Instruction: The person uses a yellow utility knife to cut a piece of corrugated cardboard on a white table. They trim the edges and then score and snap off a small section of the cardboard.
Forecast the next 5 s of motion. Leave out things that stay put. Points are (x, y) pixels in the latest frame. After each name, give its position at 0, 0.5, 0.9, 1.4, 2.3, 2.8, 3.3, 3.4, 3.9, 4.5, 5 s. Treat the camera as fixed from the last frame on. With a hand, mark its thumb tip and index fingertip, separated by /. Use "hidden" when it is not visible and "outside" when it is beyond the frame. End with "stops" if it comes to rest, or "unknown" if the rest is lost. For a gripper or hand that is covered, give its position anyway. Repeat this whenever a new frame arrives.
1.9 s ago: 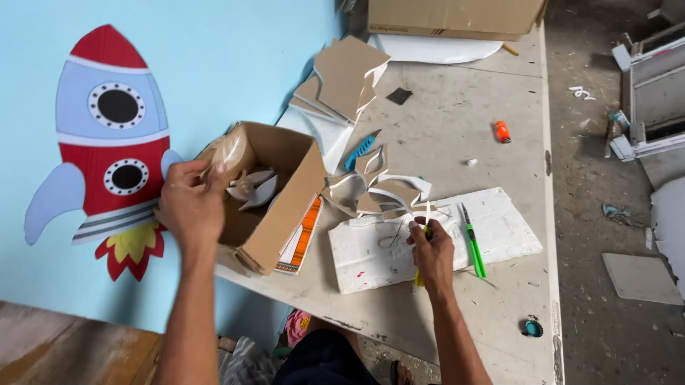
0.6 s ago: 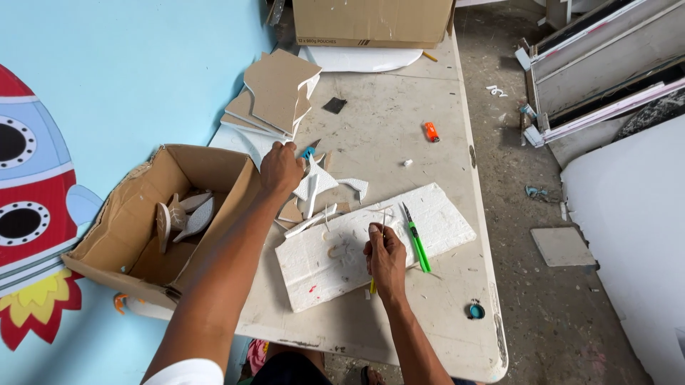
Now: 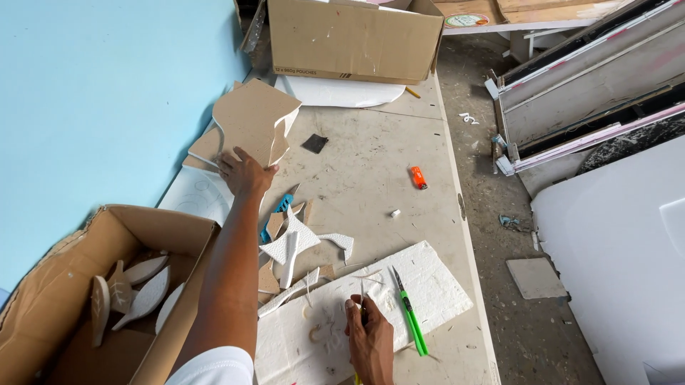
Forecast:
yellow utility knife: (363, 317) (356, 320) (361, 341) (378, 345) (386, 318) (326, 276) (320, 278) (323, 283) (331, 299) (340, 318) (351, 345)
pointed corrugated cardboard piece: (255, 120) (259, 133) (314, 245) (364, 312) (345, 301) (333, 313) (321, 337) (320, 341) (320, 353) (314, 371) (313, 370)
left hand: (277, 167)/(233, 148) (252, 184)/(245, 169) (290, 310)/(281, 287) (310, 372)/(271, 317) (315, 301)/(308, 299) (323, 311)/(314, 304) (324, 311)/(315, 304) (324, 311)/(316, 304) (325, 310)/(317, 307) stops
right hand: (352, 298)/(345, 304) (346, 298)/(339, 304) (357, 309)/(354, 297) (368, 320)/(371, 310) (383, 337)/(384, 309) (332, 289)/(329, 277) (332, 295)/(330, 283) (335, 298)/(329, 287) (339, 315)/(337, 301) (350, 339)/(348, 322) (361, 364)/(357, 350)

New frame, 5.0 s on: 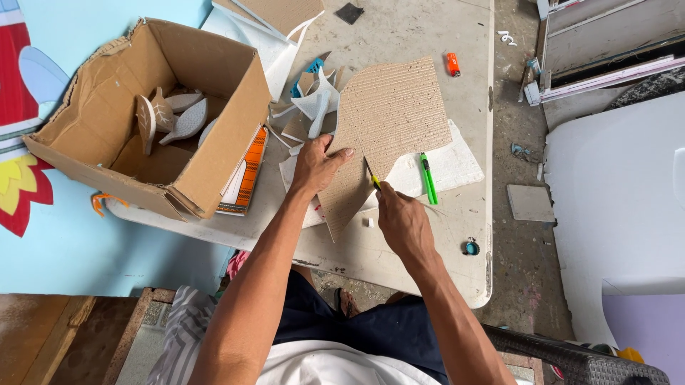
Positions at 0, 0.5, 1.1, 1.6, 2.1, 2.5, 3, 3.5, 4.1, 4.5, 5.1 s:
yellow utility knife: (376, 182) (383, 207) (400, 149) (417, 122) (391, 142) (392, 141) (377, 141) (383, 130) (374, 126) (377, 134) (379, 139)
pointed corrugated cardboard piece: (347, 182) (345, 182) (342, 170) (342, 170) (348, 145) (344, 135) (347, 131) stops
wide cardboard offcut with wavy edge: hidden hidden (376, 104) (387, 81) stops
left hand: (356, 153)/(348, 153) (353, 152)/(347, 153) (337, 141)/(325, 148) (338, 143)/(333, 143) (335, 133)/(318, 125) (348, 140)/(326, 129) (352, 135)/(336, 125) (356, 133)/(342, 125) stops
right hand: (383, 196)/(380, 188) (389, 221)/(387, 211) (392, 154)/(392, 162) (405, 126)/(408, 125) (376, 152)/(375, 150) (393, 149)/(390, 149) (381, 156)/(380, 146) (387, 144)/(385, 131) (379, 137)/(375, 129) (383, 146)/(377, 144) (387, 150)/(382, 153)

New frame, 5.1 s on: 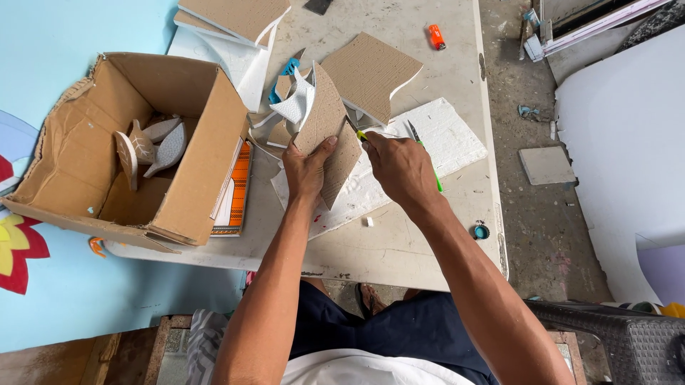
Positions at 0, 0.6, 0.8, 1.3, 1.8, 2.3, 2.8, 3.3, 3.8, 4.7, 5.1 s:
yellow utility knife: (362, 136) (366, 140) (360, 136) (362, 144) (362, 149) (362, 158) (358, 160) (359, 141) (364, 157) (365, 159) (362, 162)
pointed corrugated cardboard piece: (330, 134) (332, 134) (328, 132) (329, 132) (326, 129) (324, 131) (319, 127) stops
left hand: (337, 134)/(323, 129) (337, 134)/(324, 127) (339, 135)/(324, 127) (339, 135)/(321, 125) (339, 134)/(321, 124) (333, 131)/(317, 125) (328, 131)/(313, 127) (337, 141)/(323, 131) (323, 146)/(315, 144) (334, 146)/(324, 139) (337, 141)/(326, 132)
right hand: (372, 147)/(369, 150) (378, 152)/(372, 154) (371, 148)/(368, 150) (373, 156)/(368, 161) (371, 165)/(367, 170) (369, 171)/(365, 177) (365, 175)/(359, 170) (366, 156)/(362, 155) (371, 171)/(364, 162) (370, 174)/(366, 168) (369, 180)/(363, 175)

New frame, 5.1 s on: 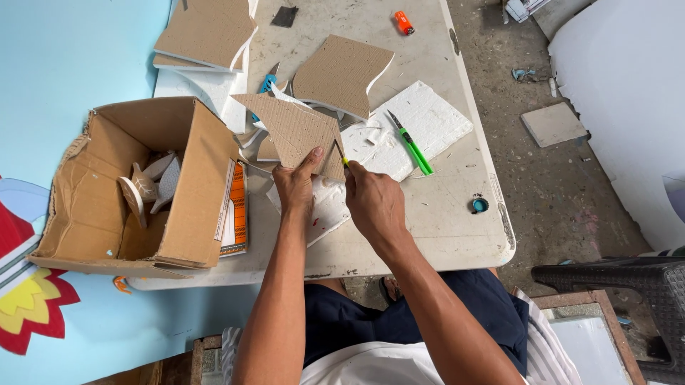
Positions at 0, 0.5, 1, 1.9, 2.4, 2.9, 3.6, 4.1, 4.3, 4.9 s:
yellow utility knife: (345, 161) (341, 163) (341, 167) (346, 177) (343, 181) (368, 198) (359, 116) (378, 153) (385, 123) (319, 125)
pointed corrugated cardboard piece: (300, 132) (299, 130) (300, 129) (301, 129) (295, 131) (291, 129) (329, 151) (332, 149) (329, 146) (329, 167)
left hand: (320, 146)/(308, 140) (321, 146)/(310, 140) (324, 143)/(313, 140) (324, 143)/(312, 140) (319, 147)/(307, 142) (312, 143)/(297, 136) (314, 153)/(302, 134) (308, 147)/(307, 151) (297, 145)/(295, 144) (304, 145)/(300, 139)
right hand: (354, 177)/(349, 174) (348, 175)/(345, 173) (350, 179)/(346, 175) (353, 192)/(352, 193) (348, 193)/(347, 186) (374, 213)/(371, 204) (350, 127)/(352, 121) (377, 168)/(380, 162) (386, 136)/(385, 129) (330, 135)/(325, 125)

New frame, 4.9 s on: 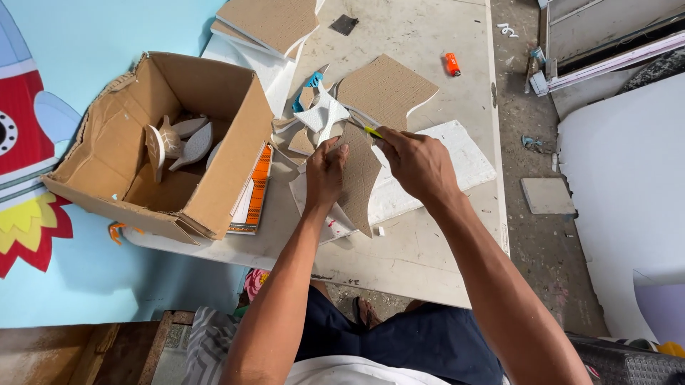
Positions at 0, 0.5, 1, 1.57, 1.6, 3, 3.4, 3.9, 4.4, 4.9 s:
yellow utility knife: (371, 132) (370, 139) (377, 143) (427, 139) (424, 140) (352, 146) (352, 149) (356, 148) (351, 136) (351, 139)
pointed corrugated cardboard piece: (359, 174) (361, 177) (361, 180) (355, 175) (356, 173) (363, 143) (369, 142) (365, 144) (362, 164) (362, 163)
right hand: (380, 143)/(376, 133) (383, 149)/(374, 141) (395, 150)/(386, 146) (427, 155)/(425, 149) (424, 154)/(423, 148) (359, 161)/(356, 148) (357, 162)/(355, 153) (366, 160)/(364, 158) (365, 141)/(359, 140) (363, 147)/(354, 141)

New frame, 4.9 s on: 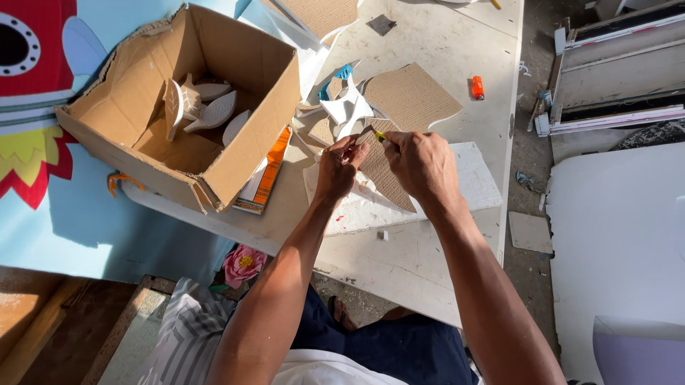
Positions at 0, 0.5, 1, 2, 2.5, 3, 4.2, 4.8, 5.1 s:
yellow utility knife: (380, 138) (384, 144) (385, 149) (412, 168) (425, 189) (440, 209) (434, 248) (430, 232) (428, 236)
pointed corrugated cardboard piece: (382, 164) (384, 151) (381, 154) (405, 171) (412, 191) (426, 200) (426, 233) (422, 210) (420, 207)
left hand: (367, 144)/(366, 138) (371, 147)/(370, 141) (371, 150)/(371, 149) (397, 163)/(395, 168) (395, 177)/(393, 182) (412, 194)/(409, 189) (414, 231)/(409, 227) (411, 214)/(405, 204) (407, 209)/(401, 202)
right hand: (391, 148)/(382, 140) (390, 158)/(386, 155) (393, 164)/(391, 164) (421, 187)/(414, 175) (433, 205)/(427, 193) (445, 227)/(441, 210) (442, 266)/(433, 250) (438, 252)/(434, 233) (436, 256)/(430, 236)

